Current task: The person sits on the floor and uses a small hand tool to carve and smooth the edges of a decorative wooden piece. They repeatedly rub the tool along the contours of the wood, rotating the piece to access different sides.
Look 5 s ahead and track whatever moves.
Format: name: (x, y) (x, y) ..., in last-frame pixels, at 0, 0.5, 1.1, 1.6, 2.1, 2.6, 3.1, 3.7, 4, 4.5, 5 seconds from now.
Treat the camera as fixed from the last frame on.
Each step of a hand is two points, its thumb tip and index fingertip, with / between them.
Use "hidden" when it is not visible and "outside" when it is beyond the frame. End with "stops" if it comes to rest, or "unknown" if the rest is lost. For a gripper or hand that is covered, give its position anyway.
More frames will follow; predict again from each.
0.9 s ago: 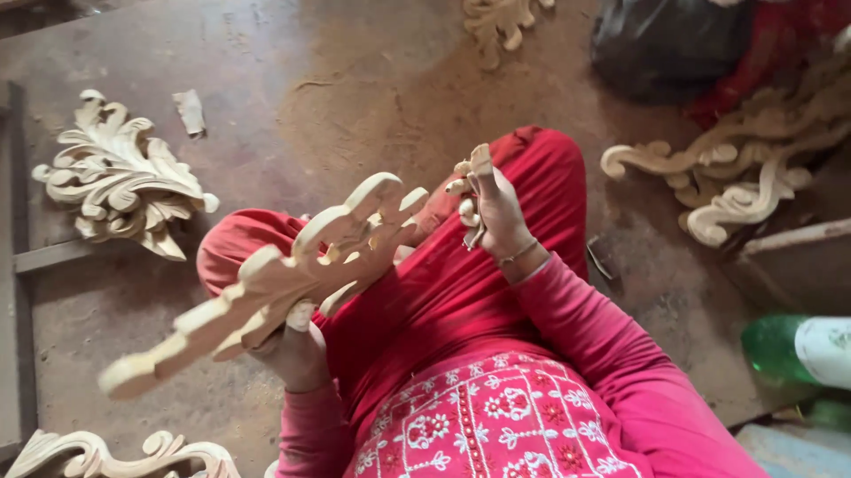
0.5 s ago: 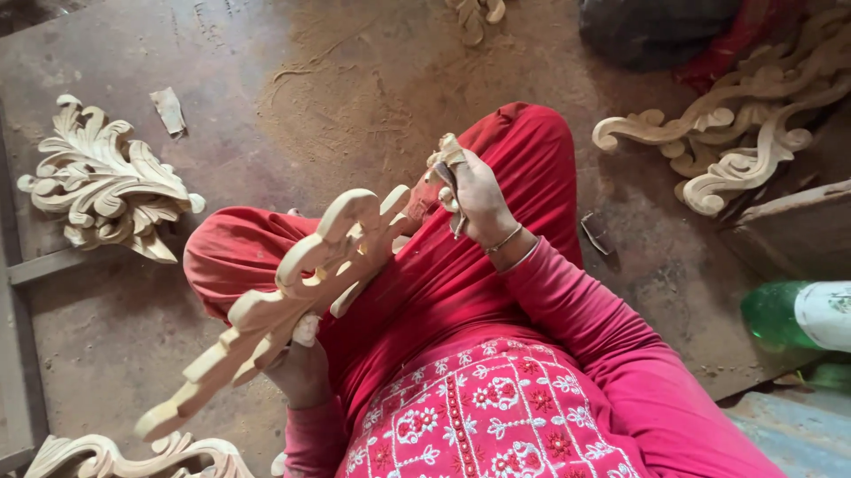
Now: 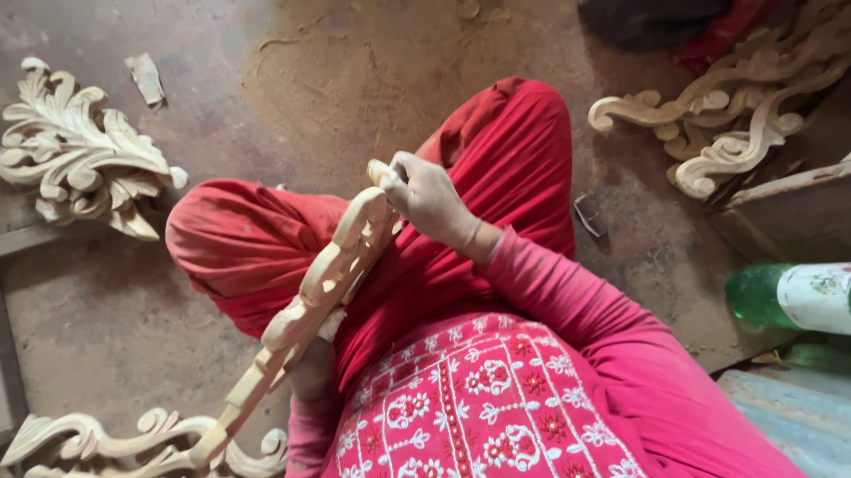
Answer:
flat carved wooden leaf ornament: (323, 292) (308, 320) (300, 295) (332, 261) (334, 269) (332, 256) (340, 255) (353, 247) (349, 249) (350, 249) (357, 252)
small folded piece of sandpaper: (396, 183) (369, 215) (311, 229) (374, 156) (327, 239) (351, 187) (349, 197) (366, 163) (367, 168) (367, 197) (380, 178)
left hand: (335, 317)/(318, 315) (321, 354)/(315, 347) (288, 355)/(258, 302) (341, 287)/(321, 265) (344, 281)/(330, 262) (340, 287)/(325, 267) (351, 283)/(334, 260) (364, 285)/(338, 275) (361, 288)/(334, 279) (364, 294)/(344, 267) (373, 297)/(355, 262)
right hand: (375, 171)/(393, 188) (346, 210)/(370, 224) (281, 232)/(313, 222) (360, 147)/(370, 158) (305, 248)/(316, 236) (333, 199)/(352, 179) (325, 194)/(354, 183) (350, 179)/(346, 168) (347, 161)/(351, 172) (345, 181)/(370, 176) (368, 170)/(376, 187)

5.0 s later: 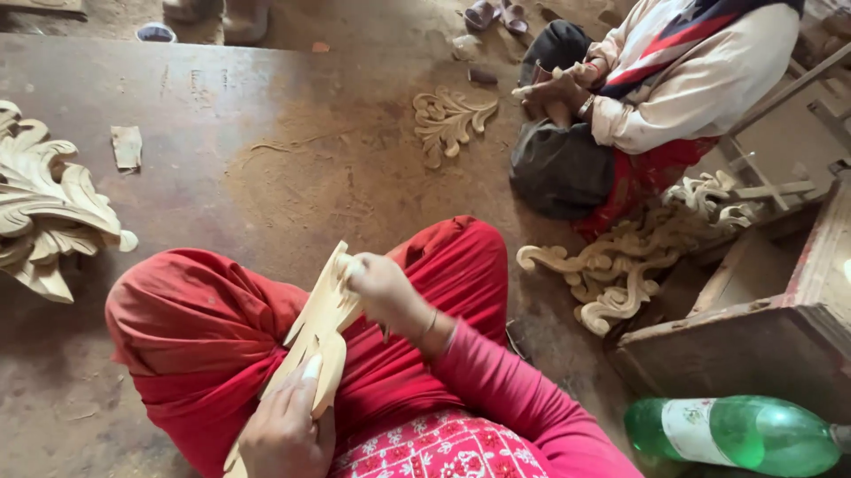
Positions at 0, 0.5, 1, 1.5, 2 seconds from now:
flat carved wooden leaf ornament: (314, 348) (311, 360) (304, 363) (261, 351) (190, 372)
small folded piece of sandpaper: (350, 281) (351, 283) (336, 295) (379, 256) (386, 254)
left hand: (321, 398)/(313, 358) (316, 409)/(308, 371) (306, 410)/(295, 378) (198, 425)/(191, 391) (65, 426)/(84, 395)
right hand: (341, 272)/(343, 289) (339, 263)/(338, 284) (325, 277)/(328, 290) (380, 236)/(369, 255) (380, 226)/(371, 236)

